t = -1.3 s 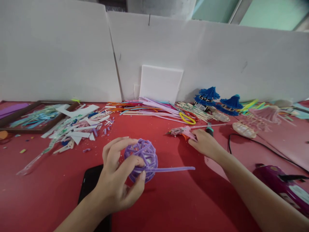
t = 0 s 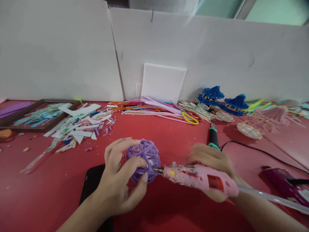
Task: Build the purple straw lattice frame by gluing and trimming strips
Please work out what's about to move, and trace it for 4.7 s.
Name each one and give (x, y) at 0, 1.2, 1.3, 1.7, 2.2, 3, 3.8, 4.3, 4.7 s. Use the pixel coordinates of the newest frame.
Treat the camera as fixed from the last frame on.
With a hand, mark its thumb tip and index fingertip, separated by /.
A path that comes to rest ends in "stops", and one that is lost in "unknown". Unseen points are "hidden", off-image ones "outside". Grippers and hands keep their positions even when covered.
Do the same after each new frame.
pink hot glue gun: (202, 179) (205, 169) (204, 167) (201, 164) (199, 158) (185, 132) (184, 138) stops
left hand: (139, 169)/(144, 167) (138, 170)/(144, 167) (139, 170)/(144, 167) (138, 169)/(144, 168) (138, 169)/(143, 167) (139, 168)/(144, 166) (140, 167)/(145, 166) (140, 166)/(144, 164) (146, 164)/(131, 140)
right hand: (194, 178)/(191, 173) (200, 168)/(203, 170) (201, 167)/(203, 169) (199, 163)/(204, 168) (198, 158)/(204, 164) (191, 140)/(194, 142) (176, 177)/(167, 174) (176, 161)/(166, 167) (174, 162)/(164, 167)

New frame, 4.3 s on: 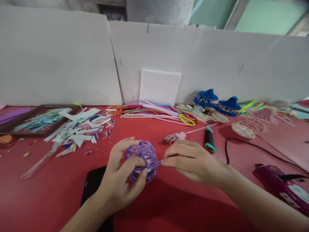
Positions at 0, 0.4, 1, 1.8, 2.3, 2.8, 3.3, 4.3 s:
purple straw lattice frame: (141, 162) (141, 161) (144, 159) (147, 161) stops
left hand: (139, 166)/(142, 164) (145, 164)/(130, 142) (150, 170)/(133, 142) (150, 173)/(137, 144) (150, 172)/(141, 143) (149, 175)/(144, 142) (152, 185)/(143, 139) (153, 175)/(153, 148)
right hand: (172, 160)/(163, 166) (171, 161)/(162, 167) (171, 160)/(159, 167) (171, 165)/(159, 170) (167, 168)/(160, 171) (165, 173)/(158, 175) (162, 173)/(157, 175) (167, 169)/(155, 172)

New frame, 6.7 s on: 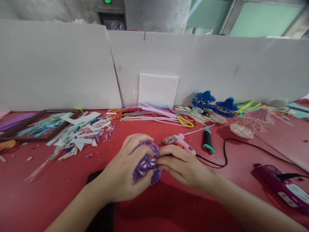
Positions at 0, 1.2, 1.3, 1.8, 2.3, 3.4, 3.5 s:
left hand: (148, 168)/(153, 161) (148, 169)/(153, 167) (148, 169)/(153, 167) (149, 168)/(153, 165) (150, 167)/(153, 168) (146, 166)/(151, 164) (146, 166)/(152, 164)

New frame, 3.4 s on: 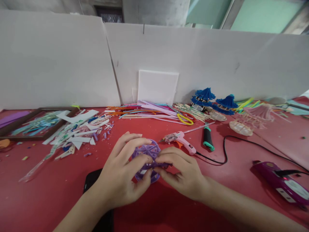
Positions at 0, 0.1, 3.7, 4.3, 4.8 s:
pink hot glue gun: (179, 139) (179, 139) (192, 129) (197, 135) (196, 163)
left hand: (145, 165)/(151, 163) (146, 165)/(151, 163) (147, 171)/(141, 142) (149, 171)/(141, 142) (151, 171)/(141, 142)
right hand: (159, 167)/(156, 165) (159, 167)/(156, 165) (189, 137)/(188, 134) (193, 149)/(187, 146) (190, 166)/(188, 164)

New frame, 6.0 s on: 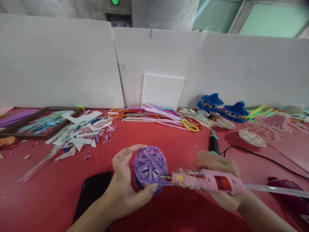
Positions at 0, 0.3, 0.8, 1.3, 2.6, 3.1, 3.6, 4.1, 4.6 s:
pink hot glue gun: (208, 181) (209, 180) (209, 174) (186, 145) stops
right hand: (206, 183)/(204, 182) (206, 179)/(206, 180) (207, 175)/(207, 176) (187, 151)/(191, 153) (182, 186)/(170, 186) (181, 184)/(169, 184) (181, 182)/(168, 184) (179, 184)/(167, 184) (178, 178)/(167, 184)

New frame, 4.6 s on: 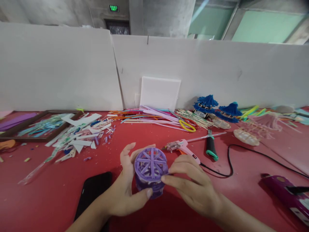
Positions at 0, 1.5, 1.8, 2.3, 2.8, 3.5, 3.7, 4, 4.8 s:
left hand: (150, 186)/(139, 145) (152, 177)/(156, 171) (151, 176)/(160, 167) (151, 176)/(159, 163) (152, 175)/(159, 154) (153, 175)/(161, 150) (153, 176)/(161, 150) (156, 175)/(161, 148) (156, 174)/(156, 140)
right hand: (175, 174)/(164, 180) (173, 174)/(161, 181) (169, 180)/(162, 179) (174, 185)/(165, 174) (175, 163)/(170, 163) (162, 165)/(161, 172) (164, 167)/(164, 171) (169, 167)/(171, 174) (170, 166)/(175, 172)

